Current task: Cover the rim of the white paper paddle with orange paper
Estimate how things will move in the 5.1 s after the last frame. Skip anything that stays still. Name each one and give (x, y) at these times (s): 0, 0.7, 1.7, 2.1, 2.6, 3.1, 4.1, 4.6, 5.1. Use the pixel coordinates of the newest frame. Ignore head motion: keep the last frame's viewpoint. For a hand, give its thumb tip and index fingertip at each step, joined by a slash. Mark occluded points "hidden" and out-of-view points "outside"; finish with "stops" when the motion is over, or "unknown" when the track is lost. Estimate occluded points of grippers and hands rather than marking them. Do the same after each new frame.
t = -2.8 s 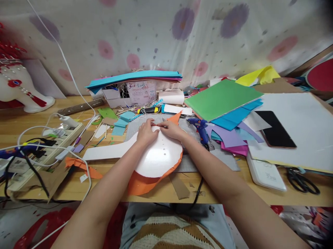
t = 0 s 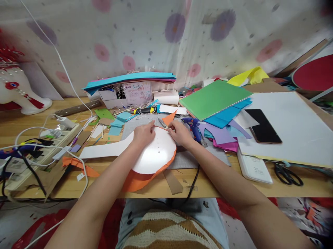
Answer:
blue hot glue gun: (193, 125) (193, 125) (194, 125) (192, 120) (172, 126) (170, 126) (169, 126) (170, 127) (194, 120)
right hand: (169, 129)/(168, 129) (199, 134)/(211, 141) (188, 130)/(194, 127) (186, 124)/(189, 128) (168, 131)/(173, 131) (166, 131)/(172, 131) (166, 131)/(170, 128) (167, 132)/(172, 129) (188, 123)/(192, 124)

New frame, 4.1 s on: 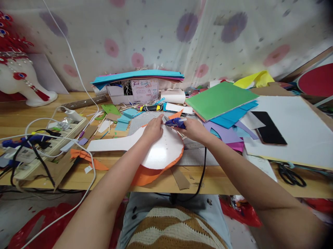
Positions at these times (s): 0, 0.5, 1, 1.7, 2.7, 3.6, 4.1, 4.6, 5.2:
blue hot glue gun: (177, 123) (179, 124) (203, 118) (202, 124) stops
left hand: (159, 128)/(163, 115) (159, 128)/(163, 115) (159, 128)/(163, 115) (159, 127)/(163, 114) (159, 129)/(164, 117) (159, 123)/(161, 118) (157, 120)/(160, 118) (158, 120)/(161, 117) (164, 131)/(172, 119)
right hand: (174, 128)/(177, 126) (175, 129)/(180, 126) (196, 121)/(198, 123) (181, 125)/(179, 119) (170, 128)/(165, 127) (172, 126)/(169, 123) (167, 120)/(166, 121) (170, 129)/(167, 124) (180, 127)/(177, 128)

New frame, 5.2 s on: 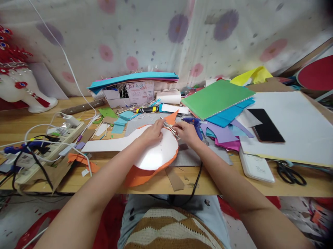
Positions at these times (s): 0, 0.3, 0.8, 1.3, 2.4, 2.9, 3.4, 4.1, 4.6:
white paper paddle with orange covering: (155, 149) (155, 149) (154, 149) (154, 150) (150, 147) (151, 140) (145, 114) (145, 122) (144, 114)
left hand: (158, 133)/(166, 120) (158, 133)/(167, 118) (157, 127)/(162, 116) (158, 130)/(161, 119) (128, 117)/(124, 124) (129, 150)/(133, 127) (119, 124)/(123, 119) (133, 135)/(138, 135) (120, 104)/(125, 111)
right hand: (174, 128)/(172, 129) (177, 129)/(178, 134) (173, 130)/(172, 127) (170, 134)/(168, 135) (172, 134)/(174, 136) (172, 127)/(174, 123) (176, 116)/(176, 112) (171, 114)/(174, 111) (167, 115)/(172, 111)

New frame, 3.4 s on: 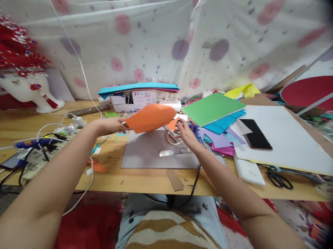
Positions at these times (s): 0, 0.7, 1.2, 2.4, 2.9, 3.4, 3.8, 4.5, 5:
white paper paddle with orange covering: (150, 118) (150, 125) (149, 119) (145, 133) (145, 133) (146, 131) stops
left hand: (127, 127)/(130, 122) (140, 136)/(143, 137) (130, 109)/(133, 115) (154, 147)/(161, 141) (156, 140)/(158, 137) (156, 139)/(157, 137) (166, 144)/(161, 137) (165, 137)/(158, 142) (166, 137)/(158, 139)
right hand: (178, 122)/(178, 118) (173, 120)/(175, 118) (170, 121)/(174, 118) (167, 142)/(161, 137) (165, 139)/(162, 137) stops

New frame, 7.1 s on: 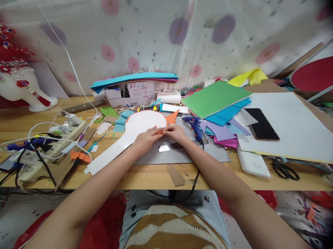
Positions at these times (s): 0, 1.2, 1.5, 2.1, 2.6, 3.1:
white paper paddle with orange covering: (142, 127) (143, 102) (144, 118) (144, 128) (144, 129) (143, 134)
left hand: (152, 138)/(163, 134) (135, 78)/(134, 54) (121, 105)/(114, 100) (116, 115)/(123, 125) (134, 112)/(126, 119) (122, 115)/(123, 125)
right hand: (162, 132)/(162, 132) (162, 108)/(159, 107) (165, 120)/(163, 120) (165, 123)/(161, 126) (165, 120)/(163, 127) (162, 123)/(158, 128)

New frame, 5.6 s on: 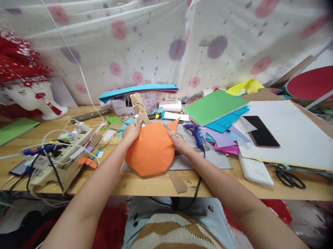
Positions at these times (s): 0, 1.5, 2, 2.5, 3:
white paper paddle with orange covering: (149, 146) (149, 131) stops
left hand: (142, 119)/(138, 130) (159, 145)/(154, 144) (159, 139)/(155, 141) (169, 145)/(163, 139) (167, 139)/(161, 145)

